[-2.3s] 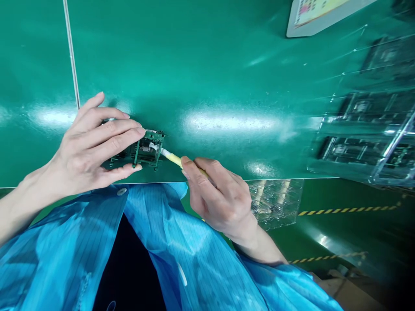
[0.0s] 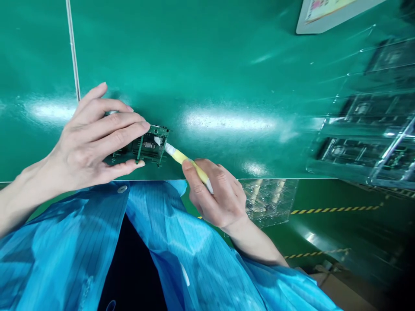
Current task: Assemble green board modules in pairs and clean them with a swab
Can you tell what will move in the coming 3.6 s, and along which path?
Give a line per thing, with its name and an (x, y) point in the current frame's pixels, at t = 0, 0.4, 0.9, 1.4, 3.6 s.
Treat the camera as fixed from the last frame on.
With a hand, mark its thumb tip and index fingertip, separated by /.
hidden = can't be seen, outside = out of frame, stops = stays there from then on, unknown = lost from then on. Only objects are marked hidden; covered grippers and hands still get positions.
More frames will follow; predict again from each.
yellow and white swab: (183, 160) (180, 159) (184, 160) (329, 70) (329, 70)
green board module: (124, 150) (124, 151) (124, 150) (108, 137) hidden
left hand: (143, 160)/(152, 127) (143, 160)/(152, 127) (143, 161)/(149, 126) (103, 184)/(55, 60) unknown
right hand: (194, 169)/(182, 161) (192, 169)/(181, 160) (200, 171)/(188, 164) (223, 156)/(262, 129) unknown

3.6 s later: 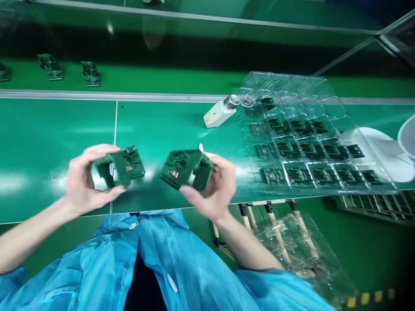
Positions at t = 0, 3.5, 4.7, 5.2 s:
green board module: (51, 67) (105, 126) (137, 172) (135, 178)
green board module: (91, 73) (118, 132) (156, 180) (151, 181)
left hand: (116, 171)/(109, 150) (119, 135)/(111, 127) (140, 171)/(136, 168) (130, 190)/(129, 165)
right hand: (186, 181)/(194, 159) (161, 187)/(176, 164) (142, 194)/(166, 160) (145, 193)/(153, 168)

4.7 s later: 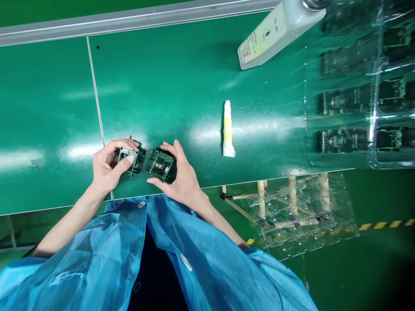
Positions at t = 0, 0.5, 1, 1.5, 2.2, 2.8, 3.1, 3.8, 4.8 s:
yellow and white swab: (228, 130) (228, 130) (228, 130) (228, 130) (228, 130) (228, 130) (228, 130) (162, 192) (149, 189)
green board module: (131, 158) (131, 163) (125, 173) (130, 174) (129, 178) (130, 171) (121, 173) (128, 183) (129, 184)
green board module: (161, 165) (154, 165) (143, 177) (155, 175) (156, 177) (153, 170) stops
left hand: (137, 154)/(133, 149) (130, 175)/(124, 145) (130, 191)/(124, 153) (133, 191)/(122, 156) (133, 196)/(121, 160) (132, 190)/(123, 156) (129, 188)/(116, 158) (135, 199)/(124, 170) (136, 198)/(125, 170)
right hand: (145, 179)/(173, 134) (149, 179)/(156, 147) (140, 190)/(143, 156) (149, 191)/(156, 157) (148, 195)/(158, 158) (146, 187)/(150, 155) (207, 144)/(226, 123) (176, 198)/(162, 189) (163, 193)/(150, 187)

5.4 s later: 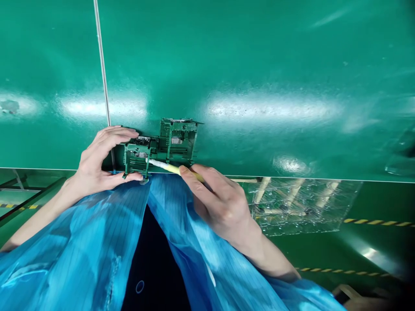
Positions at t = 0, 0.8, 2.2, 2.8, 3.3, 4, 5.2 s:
yellow and white swab: (178, 171) (303, 164) (240, 155) (220, 152) (293, 126) stops
green board module: (137, 158) (139, 158) (146, 142) (146, 142) (141, 145) (139, 151) hidden
green board module: (179, 141) (179, 141) (183, 143) (184, 144) (182, 143) (184, 157) hidden
left hand: (143, 180)/(135, 138) (142, 179)/(135, 137) (172, 167)/(191, 129) (172, 166)/(193, 128) unknown
right hand: (198, 179)/(182, 169) (291, 162)/(284, 142) (249, 154)/(245, 155) (237, 150)/(230, 154) (199, 173)/(224, 117) (168, 188)/(192, 111) unknown

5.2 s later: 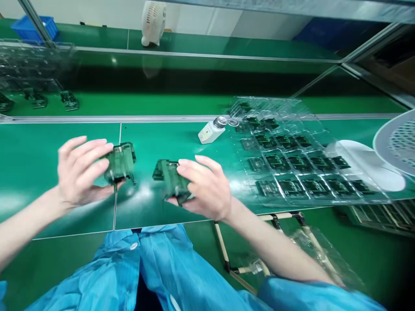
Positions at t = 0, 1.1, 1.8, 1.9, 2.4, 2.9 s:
green board module: (120, 163) (145, 194) (137, 197) (137, 197) (137, 200) (132, 202)
green board module: (172, 180) (159, 191) (153, 198) (152, 198) (156, 198) (152, 202)
left hand: (119, 179)/(109, 163) (143, 203)/(145, 185) (141, 210)/(137, 183) (140, 211)/(137, 184) (135, 217)/(134, 183) (131, 217)/(133, 186)
right hand: (171, 200)/(178, 189) (153, 203)/(159, 181) (151, 208)/(149, 186) (152, 206)/(148, 188) (154, 210)/(156, 186) (145, 216)/(150, 189)

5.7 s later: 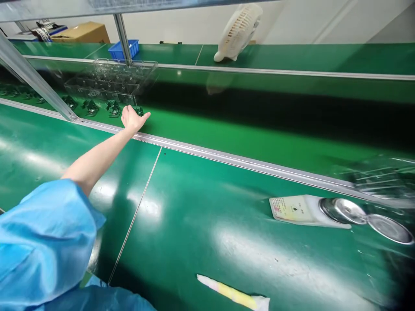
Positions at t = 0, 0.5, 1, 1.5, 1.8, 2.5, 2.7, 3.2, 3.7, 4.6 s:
green board module: (115, 109) (113, 121) (110, 137) (123, 242) (124, 238) (127, 248) (126, 247) (115, 260) (116, 262) hidden
green board module: (137, 111) (123, 109) (121, 152) (137, 272) (141, 269) (143, 268) (145, 270) (123, 286) (133, 287) (140, 287)
left hand: (147, 115)/(136, 107) (129, 109)/(122, 105) (125, 155)/(114, 141) (119, 290)/(123, 237) (117, 238)/(130, 209) (126, 240)/(133, 229) (116, 266)/(131, 220) (109, 287)/(128, 238) (110, 288)/(126, 237) unknown

